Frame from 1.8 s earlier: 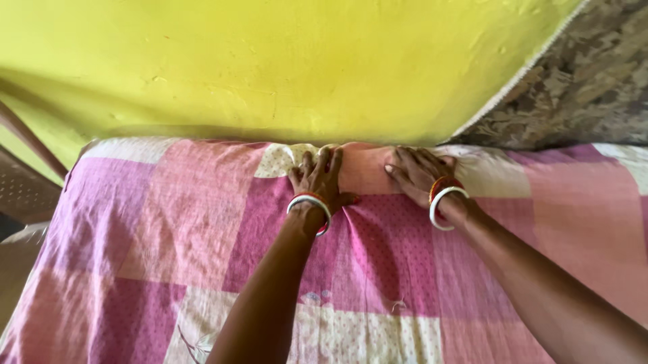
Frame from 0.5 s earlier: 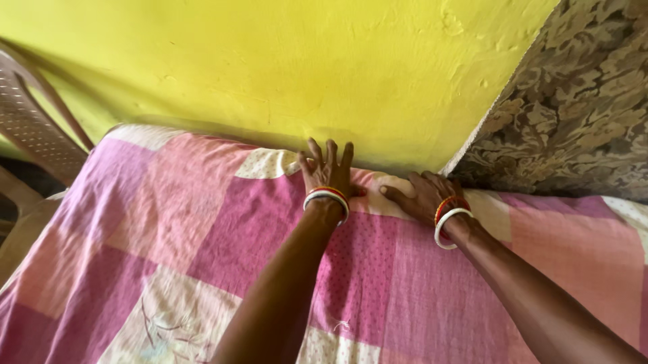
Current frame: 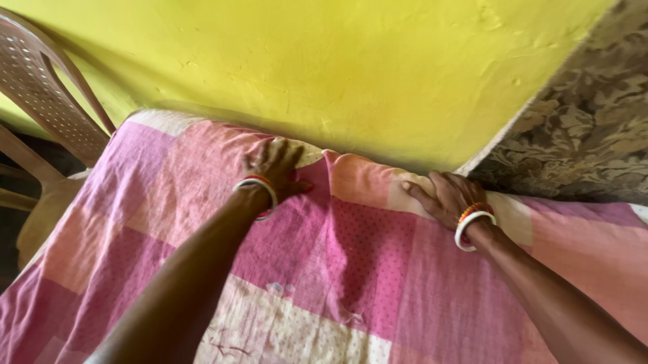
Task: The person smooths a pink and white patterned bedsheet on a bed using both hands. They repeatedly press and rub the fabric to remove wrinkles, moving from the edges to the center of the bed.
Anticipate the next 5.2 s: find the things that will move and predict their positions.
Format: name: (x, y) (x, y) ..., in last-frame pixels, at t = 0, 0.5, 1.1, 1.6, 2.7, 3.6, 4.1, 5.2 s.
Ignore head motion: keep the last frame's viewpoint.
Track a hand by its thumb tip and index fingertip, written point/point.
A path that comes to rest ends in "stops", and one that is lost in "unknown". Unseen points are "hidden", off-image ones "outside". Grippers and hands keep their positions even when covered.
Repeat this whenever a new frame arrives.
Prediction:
pink and white patchwork bedsheet: (314, 258) (256, 259) (249, 251) (250, 245) (200, 252) (187, 257) (173, 260) (164, 263)
left hand: (310, 188)/(298, 148) (253, 157)/(250, 147) (264, 164)/(258, 147) (269, 157)/(260, 143) (122, 153)/(121, 153) (132, 176)/(121, 174) (112, 174)/(122, 196) (71, 233)/(59, 224)
right hand: (410, 187)/(435, 194) (389, 165)/(402, 167) (299, 177)/(324, 173) (289, 170)/(302, 164) (218, 160)/(242, 158) (132, 170)/(144, 153) (104, 159)/(142, 165) (108, 215)/(100, 192)

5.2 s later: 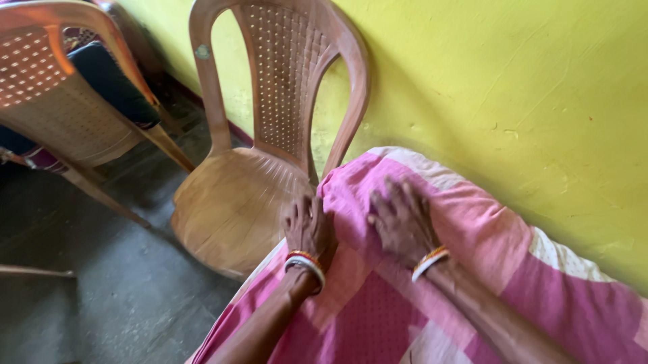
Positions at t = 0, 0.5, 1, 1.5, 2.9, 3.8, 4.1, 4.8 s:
pink and white patchwork bedsheet: (415, 288) (420, 301) (414, 306) (404, 300) (407, 360) (380, 358) (377, 354) outside
left hand: (332, 215)/(321, 200) (339, 237)/(326, 227) (364, 253)/(341, 236) (398, 226)/(365, 204) (303, 305)/(292, 261) (250, 315)/(242, 308) (312, 325)/(295, 300) outside/(306, 334)
right hand: (374, 216)/(372, 191) (350, 239)/(336, 211) (342, 220)/(354, 227) (380, 184)/(385, 182) (375, 281)/(378, 241) (375, 279)/(383, 240) (371, 283)/(349, 257) (355, 310)/(344, 304)

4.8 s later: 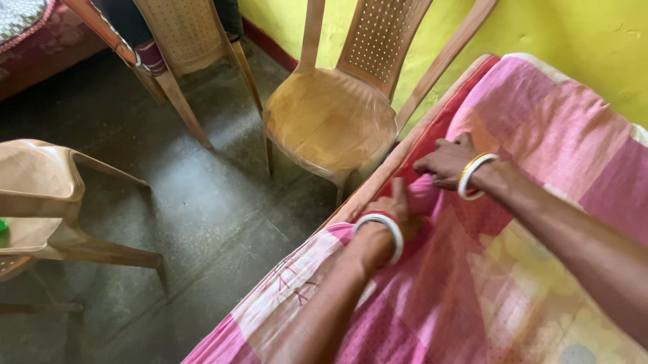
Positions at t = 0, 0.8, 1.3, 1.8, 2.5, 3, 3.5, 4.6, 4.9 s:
pink and white patchwork bedsheet: (466, 248) (537, 283) (543, 290) (494, 281) (449, 294) (407, 297) (411, 352) outside outside
left hand: (420, 218)/(396, 191) (378, 221)/(371, 215) (363, 233)/(361, 224) (310, 307)/(291, 276) (327, 304)/(301, 265) (342, 293)/(329, 273) (329, 353)/(312, 315) (287, 314)/(278, 312) (279, 317)/(267, 309)
right hand: (438, 179)/(424, 176) (395, 240)/(397, 207) (381, 253)/(374, 213) (350, 244)/(362, 205) (367, 236)/(370, 194) (340, 282)/(335, 260) (317, 288)/(326, 281) outside/(376, 329) outside/(386, 359)

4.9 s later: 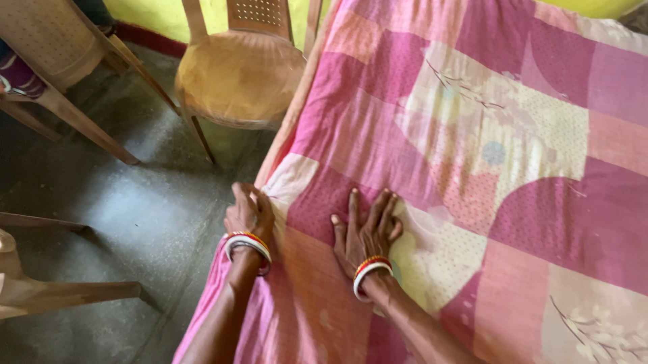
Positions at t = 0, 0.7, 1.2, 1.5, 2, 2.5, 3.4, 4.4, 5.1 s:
pink and white patchwork bedsheet: (435, 192) (428, 212) (381, 250) (368, 247) (337, 265) (331, 295) (340, 280) (335, 303) (311, 327)
left hand: (261, 192)/(249, 191) (271, 221)/(250, 189) (234, 306)/(192, 277) (206, 291)/(181, 270) (238, 276)/(195, 244) (251, 276)/(213, 239) (260, 286)/(234, 276) (241, 344)/(214, 315) outside/(190, 362)
right hand: (332, 219)/(356, 188) (347, 213)/(359, 179) (342, 207)/(352, 174) (344, 206)/(352, 173) (358, 194)/(371, 167) (252, 263)/(222, 233) (278, 235)/(261, 222) (220, 305)/(233, 297) outside

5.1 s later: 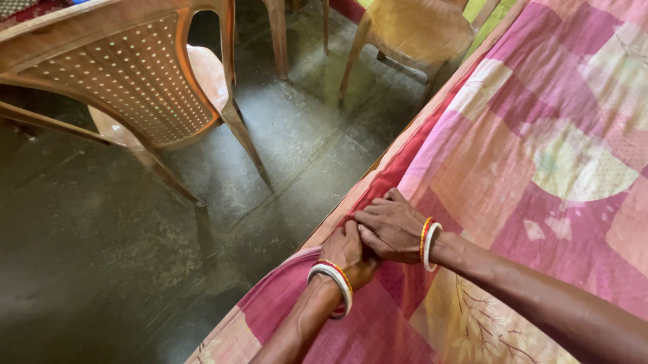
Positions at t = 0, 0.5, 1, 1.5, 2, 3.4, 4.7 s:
pink and white patchwork bedsheet: (491, 217) (473, 209) (459, 198) (400, 232) (383, 272) (351, 341) (340, 343)
left hand: (374, 255)/(353, 229) (378, 248)/(343, 226) (360, 225)/(336, 208) (343, 207)/(313, 179) (383, 210)/(344, 187) (298, 286)/(264, 285) (230, 338)/(209, 348)
right hand: (361, 232)/(362, 226) (369, 230)/(365, 210) (361, 206)/(358, 188) (338, 178)/(336, 170) (385, 167)/(384, 161) (318, 271)/(330, 254) (256, 329)/(298, 301)

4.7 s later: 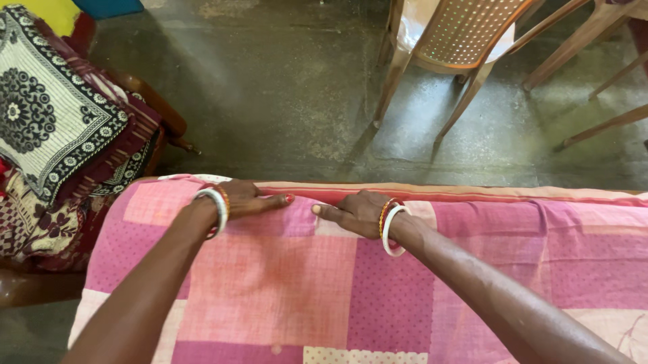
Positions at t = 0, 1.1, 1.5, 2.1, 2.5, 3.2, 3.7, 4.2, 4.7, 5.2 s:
pink and white patchwork bedsheet: (354, 283) (339, 263) (338, 262) (323, 260) (340, 267) (423, 269) (473, 272) (492, 284) (529, 303) (552, 294)
left hand: (289, 202)/(264, 202) (234, 181)/(200, 175) (260, 188)/(256, 176) (220, 192)/(196, 168) (206, 188)/(182, 161) (429, 224)/(420, 183) (447, 204)/(429, 173) (444, 240)/(447, 201) (462, 251)/(437, 224) (400, 225)/(393, 185)
right hand: (316, 208)/(351, 226) (282, 193)/(314, 203) (281, 198)/(292, 198) (303, 202)/(310, 182) (334, 209)/(336, 171) (489, 204)/(495, 174) (540, 201)/(543, 177) (569, 223)/(570, 210) (560, 210)/(564, 208) (544, 217)/(564, 190)

